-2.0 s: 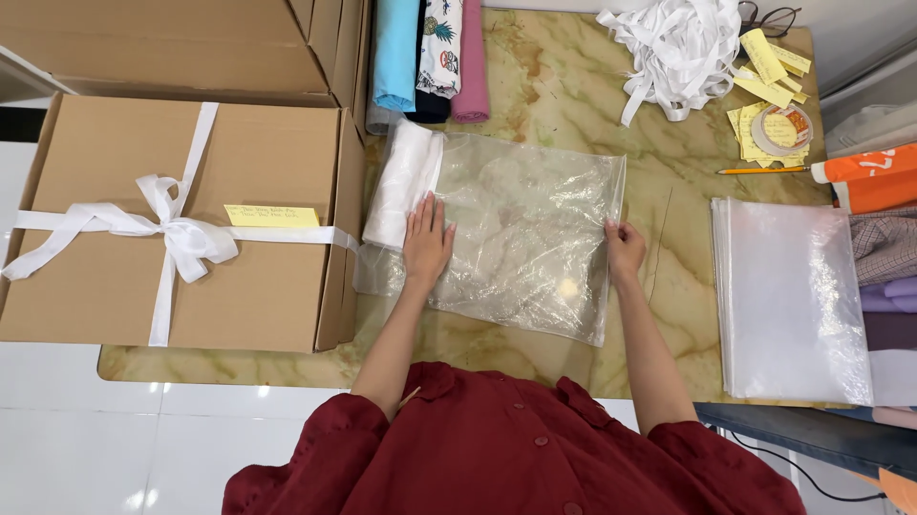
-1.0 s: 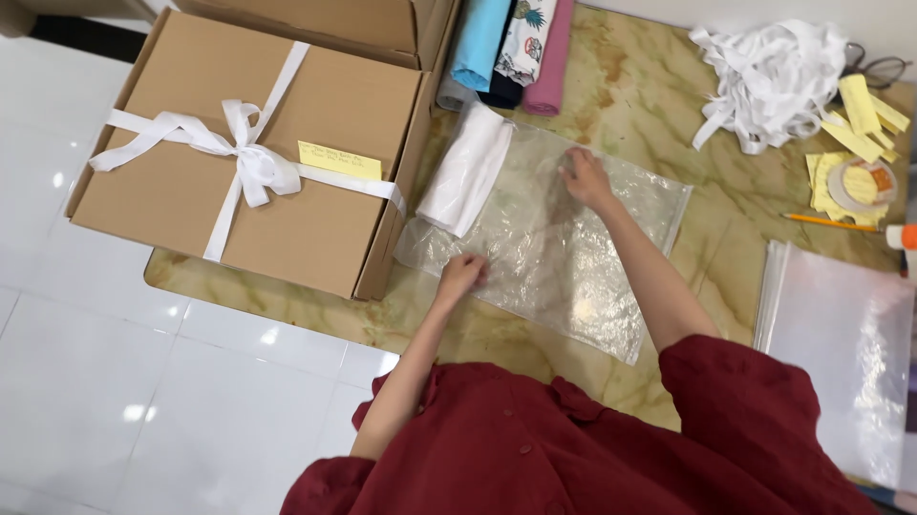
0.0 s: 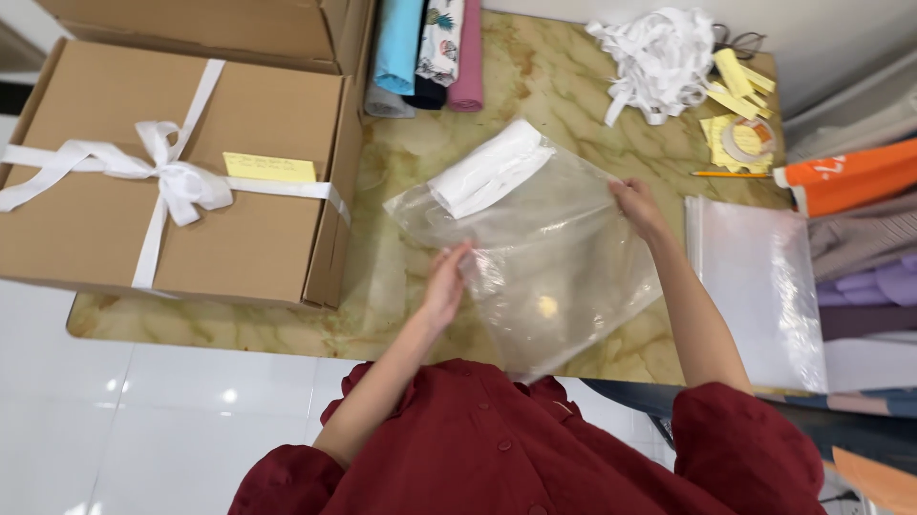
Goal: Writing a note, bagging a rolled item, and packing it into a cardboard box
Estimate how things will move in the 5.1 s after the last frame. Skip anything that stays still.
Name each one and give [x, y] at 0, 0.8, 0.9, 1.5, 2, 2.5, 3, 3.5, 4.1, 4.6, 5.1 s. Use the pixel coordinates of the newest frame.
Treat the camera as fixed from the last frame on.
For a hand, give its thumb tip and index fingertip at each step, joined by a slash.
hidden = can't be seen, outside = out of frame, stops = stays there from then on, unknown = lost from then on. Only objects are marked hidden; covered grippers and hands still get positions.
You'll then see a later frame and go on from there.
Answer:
clear plastic bag with white rolled cloth: [533, 240] [522, 240] [522, 237] [521, 218] [524, 168] [500, 235] stops
left hand: [469, 241]/[460, 247] [423, 194]/[425, 206] [429, 189]/[426, 208] [421, 137]/[425, 154] [425, 160]/[426, 164] [418, 230]/[409, 241] [423, 232]/[416, 239] [431, 196]/[419, 194] [434, 210]/[431, 199] [475, 231]/[473, 200] [490, 263]/[495, 237]
right hand: [606, 183]/[611, 188] [608, 204]/[603, 217] [604, 202]/[601, 211] [643, 180]/[641, 187] [638, 185]/[637, 189] [569, 256]/[575, 265] [582, 275]/[586, 280] [581, 219]/[585, 228] [578, 219]/[591, 220] [530, 248]/[547, 224] [513, 274]/[518, 240]

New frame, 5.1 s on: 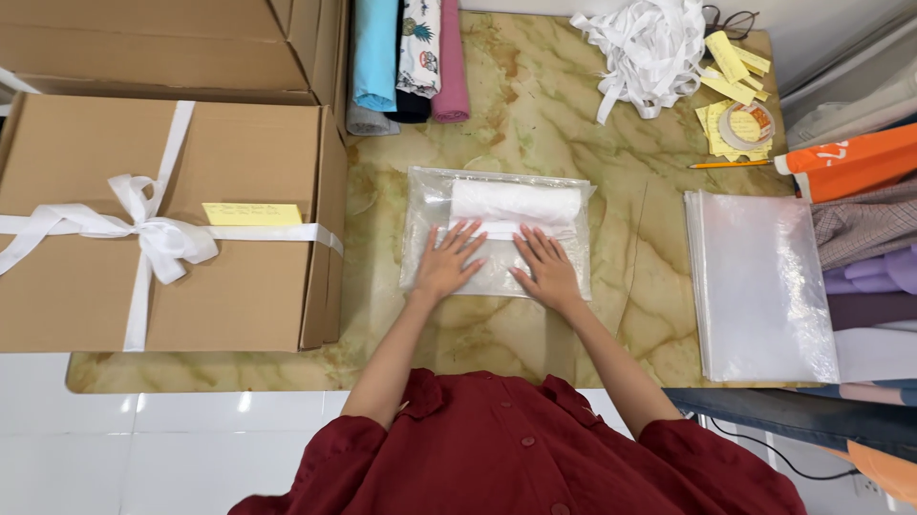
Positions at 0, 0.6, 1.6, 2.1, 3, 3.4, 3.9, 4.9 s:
clear plastic bag with white rolled cloth: [497, 232] [500, 230] [467, 237] [412, 243] [416, 264] stops
left hand: [485, 261]/[488, 234] [449, 232]/[440, 220] [468, 210]/[423, 199] [405, 201]/[364, 188] outside unknown
right hand: [509, 270]/[512, 235] [591, 231]/[602, 224] [565, 193]/[571, 190] [489, 186]/[489, 170] outside outside outside outside

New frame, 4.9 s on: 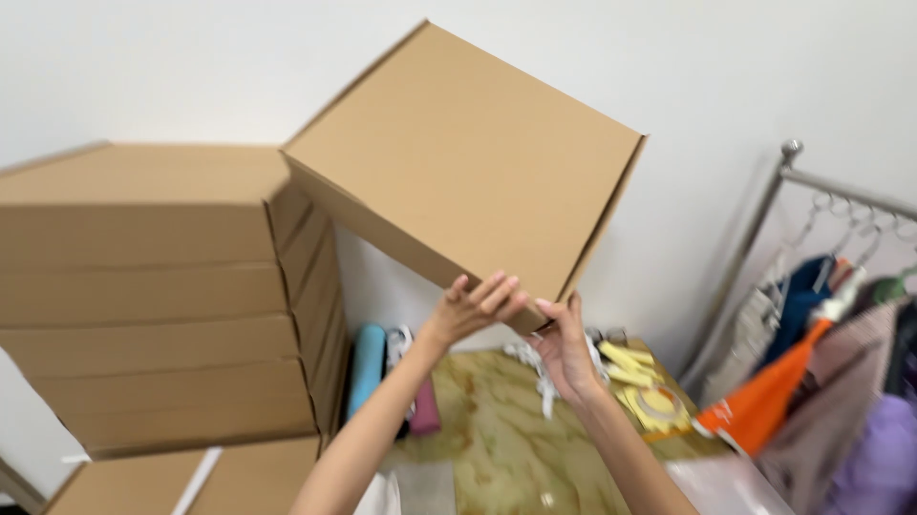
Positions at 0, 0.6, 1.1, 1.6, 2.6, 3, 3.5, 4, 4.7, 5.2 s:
plain brown cardboard box: [461, 175] [505, 366] [516, 449] [553, 453] [547, 447] [546, 440] [561, 441] [541, 404] [525, 382] [527, 399]
left hand: [503, 296]/[527, 294] [410, 433]/[430, 403] outside/[462, 500] outside/[500, 490] outside/[507, 500] outside [482, 451]/[464, 410] [460, 324]/[454, 331] [451, 328]/[449, 329] [395, 468]/[400, 467]
right hand: [543, 306]/[552, 288] [631, 431]/[615, 429] [643, 476]/[630, 486] [682, 463]/[681, 481] [671, 490]/[680, 505] [673, 507]/[670, 510] [663, 410]/[669, 401] [633, 312]/[622, 315] [619, 310]/[603, 325] [555, 411]/[564, 435]

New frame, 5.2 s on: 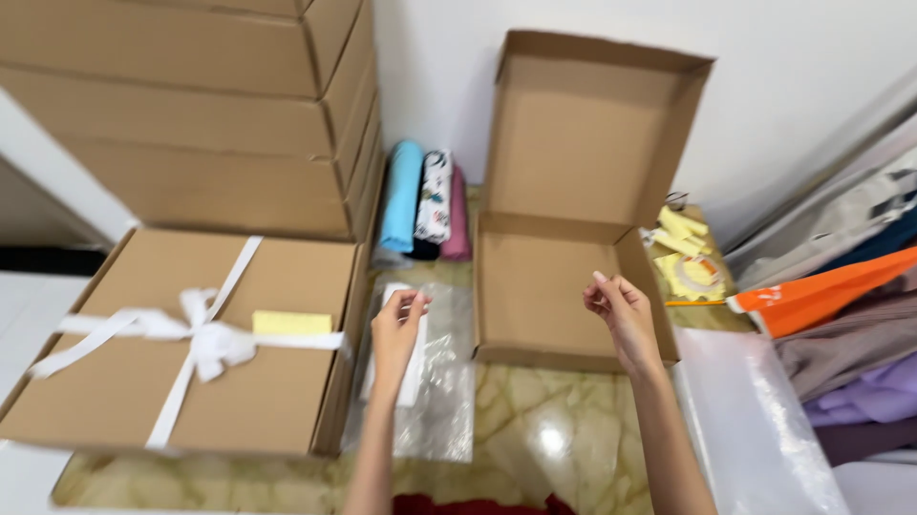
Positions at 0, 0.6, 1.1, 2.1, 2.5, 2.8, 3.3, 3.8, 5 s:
clear plastic bag with white rolled cloth: [421, 366] [413, 363] [412, 363] [414, 362] [420, 366] [418, 361] [431, 332] [559, 304] [570, 240]
left hand: [419, 297]/[424, 297] [403, 366]/[372, 348] [400, 377]/[361, 353] [411, 352]/[369, 349] [411, 352]/[378, 342] [414, 355]/[372, 332] [425, 310]/[394, 303] [552, 291]/[530, 285] [467, 298]/[459, 284]
right hand: [600, 276]/[604, 301] [519, 361]/[511, 371] [448, 381]/[466, 374] [453, 374]/[460, 369] [461, 376]/[465, 370] [450, 373]/[452, 366] [481, 303]/[476, 302] [612, 293]/[604, 297] [554, 316]/[545, 337]

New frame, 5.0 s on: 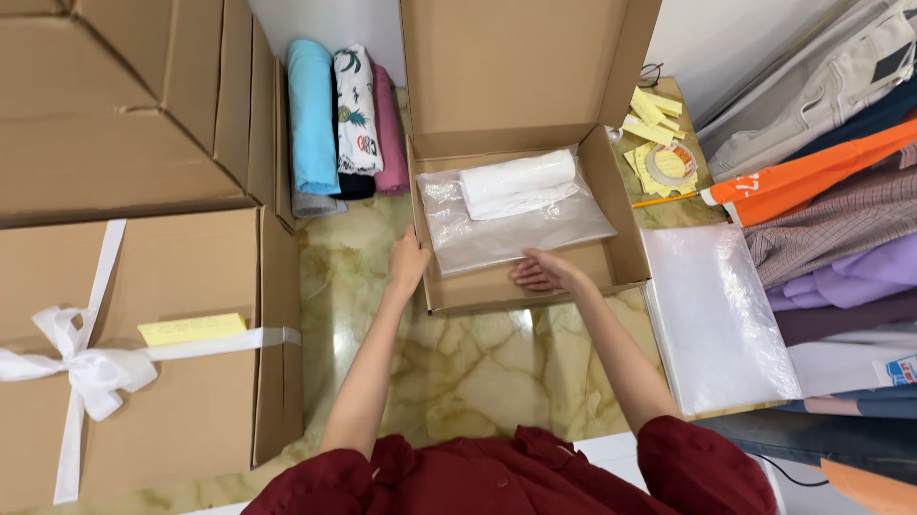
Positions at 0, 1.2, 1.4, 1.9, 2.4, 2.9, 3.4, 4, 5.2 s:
plain brown cardboard box: [519, 172] [521, 205] [521, 220] [471, 254] [463, 296] [464, 311] [467, 318] [457, 315] [454, 295]
left hand: [423, 245]/[411, 227] [414, 179]/[408, 181] [410, 208]/[406, 208] [358, 234]/[359, 230] [335, 270]/[340, 250] [342, 336]/[332, 303] [349, 358]/[331, 352] [347, 368]/[341, 362] [341, 364]/[340, 353]
right hand: [523, 247]/[516, 269] [618, 248]/[622, 232] [620, 257]/[624, 239] [589, 250]/[573, 240] [598, 249]/[566, 243] [587, 310]/[584, 285] [582, 329]/[577, 329] [571, 340]/[580, 339] [525, 293]/[532, 264]

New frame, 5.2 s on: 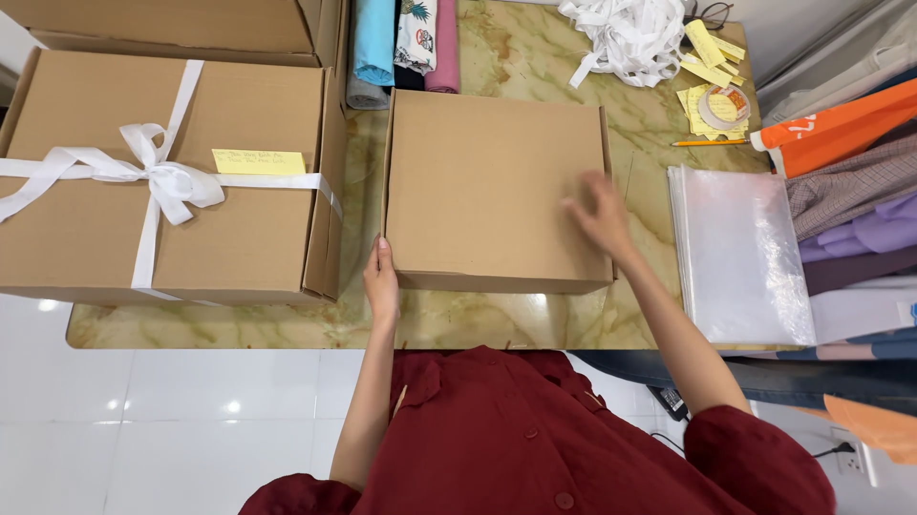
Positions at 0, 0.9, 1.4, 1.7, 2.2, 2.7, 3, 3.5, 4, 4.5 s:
plain brown cardboard box: [497, 190] [520, 193] stops
long white ribbon: hidden hidden hidden [637, 81] [621, 58] [617, 83] [569, 102] [575, 149] [567, 176] [613, 207]
left hand: [382, 239]/[379, 236] [527, 172]/[521, 153] [540, 125]/[537, 105] [543, 130]/[540, 110] [621, 31]/[622, 67] [639, 57]/[636, 77] [539, 78]/[549, 80] [603, 138]/[590, 132] [504, 155]/[515, 168] [618, 231]/[619, 250]
right hand: [565, 201]/[575, 175] [629, 184]/[620, 190] [632, 85]/[631, 86] [642, 68]/[647, 74] [629, 52]/[632, 56] [651, 40]/[617, 53] [637, 98]/[636, 94] [577, 146]/[571, 143] [700, 165]/[671, 165] [613, 178]/[593, 181]

